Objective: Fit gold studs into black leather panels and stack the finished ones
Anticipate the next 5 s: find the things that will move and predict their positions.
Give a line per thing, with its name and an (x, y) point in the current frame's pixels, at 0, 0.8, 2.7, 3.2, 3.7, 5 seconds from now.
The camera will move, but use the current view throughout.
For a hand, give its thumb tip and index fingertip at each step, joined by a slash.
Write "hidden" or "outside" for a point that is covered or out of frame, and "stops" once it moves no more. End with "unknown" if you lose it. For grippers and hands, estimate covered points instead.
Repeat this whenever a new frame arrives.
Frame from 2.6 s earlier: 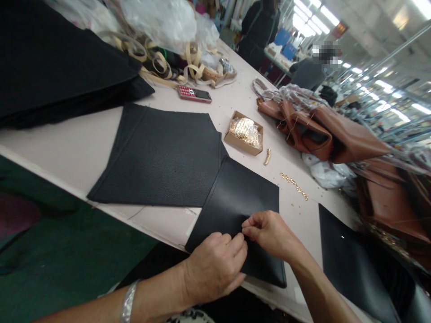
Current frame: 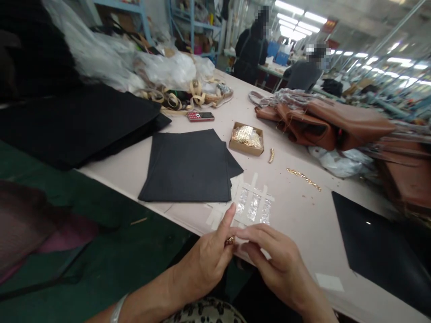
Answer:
black leather panel: (189, 167) (184, 170) (248, 194) (252, 204) (254, 211) (246, 211)
small gold stud: hidden hidden hidden hidden (317, 184) (251, 220)
left hand: (229, 245)/(232, 207) (182, 222)/(190, 215) (217, 230)/(240, 197) unknown
right hand: (247, 246)/(235, 238) (203, 167)/(200, 170) unknown

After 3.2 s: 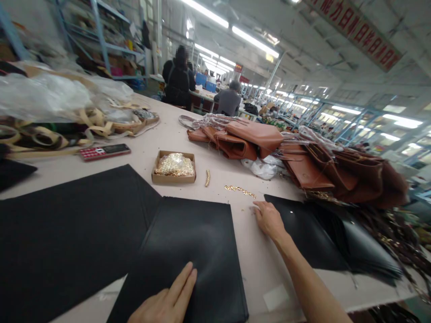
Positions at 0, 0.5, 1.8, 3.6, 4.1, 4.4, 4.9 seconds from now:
black leather panel: (172, 266) (188, 264) (177, 273) (294, 223) (305, 231) (296, 230) (275, 247)
small gold stud: hidden (254, 195) (191, 278) (285, 213) (292, 221) (286, 227) (286, 227)
right hand: (256, 209)/(253, 204) (257, 198)/(255, 198) (194, 273)/(194, 281) (319, 227)/(321, 213) (310, 239)/(318, 238) (307, 249)/(320, 243) outside

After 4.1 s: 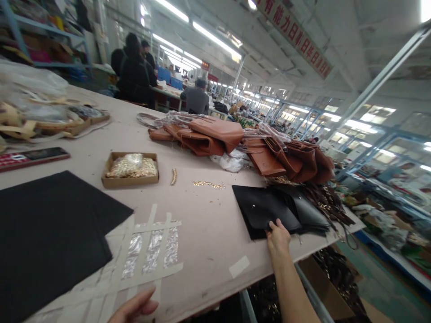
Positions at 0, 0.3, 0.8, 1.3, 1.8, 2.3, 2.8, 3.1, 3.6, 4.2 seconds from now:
black leather panel: (264, 211) (257, 211) (231, 226) stops
black leather panel: (44, 247) (44, 247) (44, 247) (44, 247) (44, 247) (44, 247) (44, 247) (44, 247) outside outside
right hand: (267, 217)/(274, 215) (263, 225)/(275, 218) outside/(118, 319) outside outside outside outside outside outside outside

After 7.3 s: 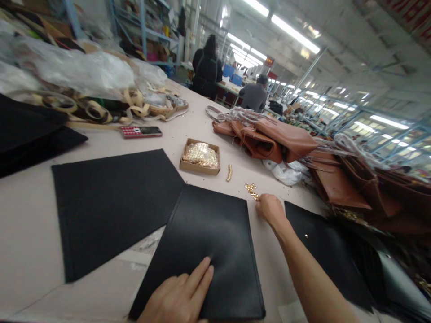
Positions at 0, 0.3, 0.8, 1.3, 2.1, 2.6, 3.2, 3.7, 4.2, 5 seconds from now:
black leather panel: (205, 256) (213, 254) (214, 250) (216, 251) (213, 248) (323, 251) (326, 253) stops
black leather panel: (114, 206) (114, 206) (114, 206) (114, 206) (114, 206) (114, 206) (114, 206) (114, 206) (108, 230) (56, 322)
small gold stud: (258, 199) (252, 205) (217, 261) (219, 262) (217, 259) (327, 263) stops
left hand: (193, 309)/(212, 271) (210, 320)/(215, 276) stops
right hand: (262, 203)/(259, 203) (251, 207)/(250, 208) (213, 259)/(211, 267) (214, 258)/(215, 261) (261, 245)/(255, 228) (355, 249)/(350, 238) outside (163, 239)/(160, 240) (151, 224)/(150, 230) (100, 300)/(109, 299)

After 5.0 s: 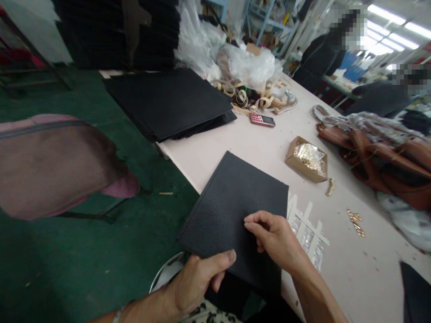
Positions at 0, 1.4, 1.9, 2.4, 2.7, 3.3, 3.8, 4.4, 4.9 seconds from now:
black leather panel: (239, 220) (333, 261) (301, 249) (304, 253) (305, 255) (310, 254) (308, 253) (300, 243) (323, 272)
small gold stud: hidden hidden hidden (356, 225) (357, 226) (314, 265) (312, 264) (308, 259) (339, 289)
left hand: (232, 250)/(213, 289) (281, 268)/(320, 241) (286, 277)/(313, 268) unknown

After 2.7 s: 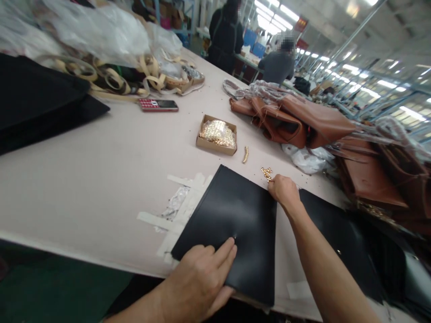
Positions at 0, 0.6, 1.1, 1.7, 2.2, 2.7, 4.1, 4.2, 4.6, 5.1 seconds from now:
black leather panel: (232, 231) (235, 228) (235, 228) (228, 222) (247, 238) (335, 243) stops
small gold stud: (269, 181) (237, 239) (237, 238) (234, 235) (254, 250) (344, 266) stops
left hand: (232, 290)/(237, 250) (230, 290)/(237, 252) (231, 288)/(236, 253) (221, 267)/(237, 255) (224, 293)/(244, 281) unknown
right hand: (274, 183)/(273, 183) (239, 239)/(237, 244) (237, 236)/(237, 242) (245, 230)/(247, 226) (298, 245)/(291, 221) (366, 250)/(362, 240) (183, 279)/(170, 278) (185, 278)/(172, 281) (199, 267)/(182, 265) (198, 265)/(188, 255)

